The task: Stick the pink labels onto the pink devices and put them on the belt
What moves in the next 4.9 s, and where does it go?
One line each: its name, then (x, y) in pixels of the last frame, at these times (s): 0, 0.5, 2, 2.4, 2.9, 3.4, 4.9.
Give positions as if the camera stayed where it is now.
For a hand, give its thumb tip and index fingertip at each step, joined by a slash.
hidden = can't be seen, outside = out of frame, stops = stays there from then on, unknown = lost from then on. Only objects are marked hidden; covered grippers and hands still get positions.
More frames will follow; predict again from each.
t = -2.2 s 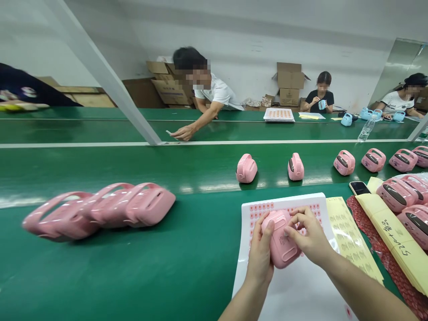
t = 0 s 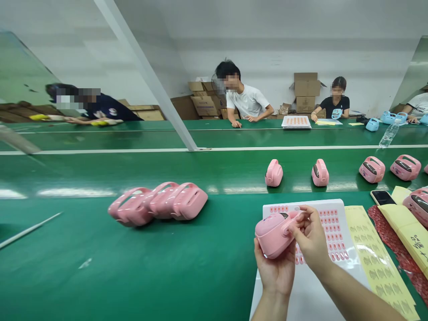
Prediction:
pink device with handle: (276, 234) (274, 233) (264, 245) (288, 252) (295, 252) (304, 260) (360, 165)
left hand: (263, 234)/(274, 217) (262, 234)/(276, 217) (261, 255)/(247, 229) (291, 274)/(284, 234) (296, 276)/(288, 235) (302, 292)/(296, 247) unknown
right hand: (291, 225)/(299, 209) (292, 231)/(289, 216) (289, 212)/(282, 196) (294, 239)/(281, 211) (299, 240)/(286, 212) (298, 228)/(293, 205) (343, 161)/(347, 155)

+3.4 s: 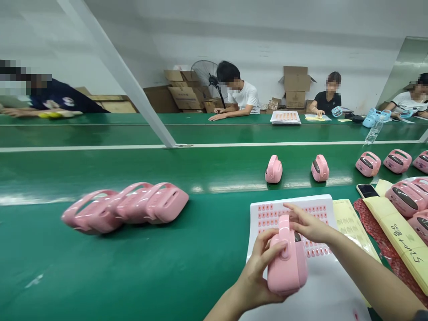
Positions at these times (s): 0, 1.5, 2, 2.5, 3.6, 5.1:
pink device with handle: (288, 260) (347, 160) (355, 163) stops
pink device with handle: (320, 169) (320, 169) (312, 181) (282, 247) (290, 235) (262, 257)
right hand: (285, 226)/(281, 203) (331, 158)/(335, 151) (331, 177)/(331, 172) (353, 210)/(353, 213) (302, 225)/(303, 227) (273, 209)/(260, 201)

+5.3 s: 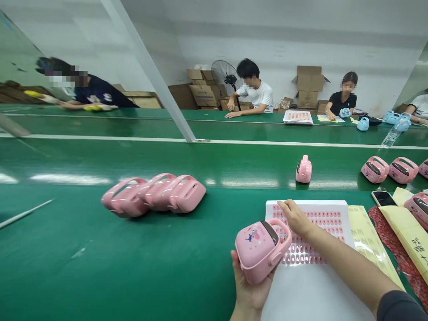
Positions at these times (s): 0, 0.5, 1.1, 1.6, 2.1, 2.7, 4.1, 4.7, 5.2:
pink device with handle: (261, 250) (268, 231) (269, 232) (264, 237) (242, 254) (286, 262) (311, 268) (350, 179) (344, 162)
left hand: (233, 252)/(252, 231) (245, 233)/(265, 213) (249, 232)/(269, 214) (240, 245)/(265, 220) (218, 277)/(225, 245) (290, 287)/(277, 237) (303, 311)/(309, 248) (313, 261)/(322, 250) (313, 256)/(319, 255)
right hand: (284, 212)/(274, 205) (283, 225)/(293, 209) (285, 225)/(288, 204) (280, 224)/(291, 196) (284, 210)/(272, 199) (288, 245)/(278, 215) (304, 235)/(293, 210) (364, 174)/(370, 162) (342, 157)/(352, 149)

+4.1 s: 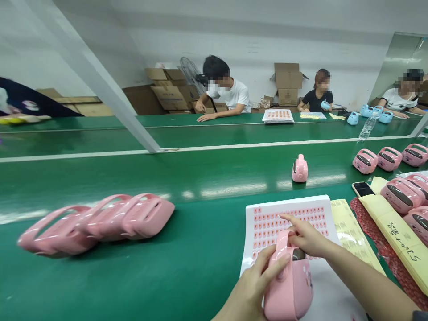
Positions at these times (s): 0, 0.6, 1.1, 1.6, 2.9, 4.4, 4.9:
pink device with handle: (288, 282) (327, 173) (320, 156) (336, 165) stops
pink device with handle: (300, 169) (300, 169) (300, 169) (300, 179) (280, 245) (281, 242) (267, 269)
left hand: outside/(290, 257) (299, 265)/(307, 252) (300, 259)/(306, 257) (281, 239)/(281, 220) (275, 233)/(269, 221) (272, 233)/(268, 219) (240, 284)/(258, 253)
right hand: (288, 240)/(275, 216) (342, 169)/(348, 156) (322, 154)/(331, 145) (316, 172)/(318, 164) (337, 220)/(337, 222) (290, 236)/(289, 239) (268, 211)/(256, 203)

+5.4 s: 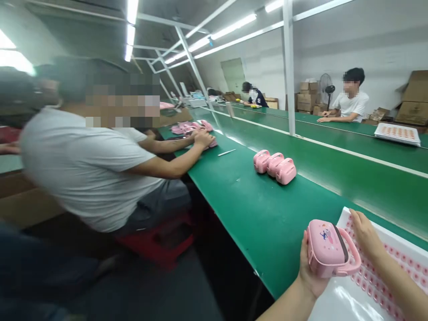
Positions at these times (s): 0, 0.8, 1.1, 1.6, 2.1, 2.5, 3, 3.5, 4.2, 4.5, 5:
pink device with handle: (330, 249) (344, 256) (339, 252) (339, 239) (352, 241) (353, 242) (353, 243) (334, 237) (324, 237) (337, 241) (369, 269)
left hand: (307, 231)/(330, 229) (325, 236)/(344, 240) (324, 235)/(332, 231) (322, 229)/(335, 224) (331, 228)/(349, 225) (329, 231)/(344, 223) (332, 231)/(347, 225) (319, 226)/(333, 222) (310, 227)/(317, 217) (338, 249)/(319, 215) (360, 295)/(366, 246)
right hand: (355, 224)/(346, 211) (354, 216)/(351, 200) (356, 221)/(347, 208) (368, 239)/(375, 229) (369, 246)/(383, 239) (376, 248)/(387, 246) (378, 273)/(391, 252) (360, 228)/(372, 209) (347, 220)/(339, 207) (359, 218)/(364, 201) (376, 262)/(362, 221)

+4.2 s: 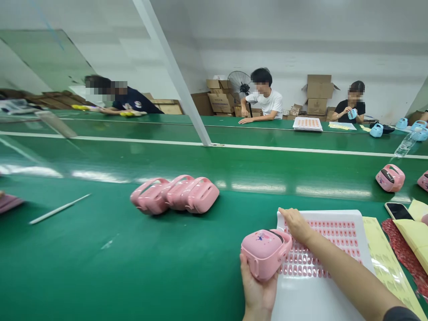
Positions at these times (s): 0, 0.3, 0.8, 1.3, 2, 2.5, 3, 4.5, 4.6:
pink device with handle: (265, 252) (275, 251) (305, 260) (309, 262) (311, 275) (311, 213) (343, 175) (360, 172) (360, 172)
pink device with handle: (179, 192) (179, 192) (179, 192) (179, 192) (179, 192) (179, 192) (176, 189) hidden (297, 246)
left hand: (248, 251)/(253, 236) (276, 259)/(253, 233) (305, 286)/(295, 241) (306, 288)/(297, 242) (314, 313)/(307, 250) (269, 255)/(267, 221) (196, 188)/(190, 184) unknown
right hand: (286, 218)/(276, 210) (292, 212)/(292, 196) (306, 250)/(289, 218) (309, 249)/(292, 221) (310, 242)/(300, 224) (326, 199)/(325, 184) (339, 169)/(342, 163) (366, 238)/(366, 242) (366, 239)/(367, 242)

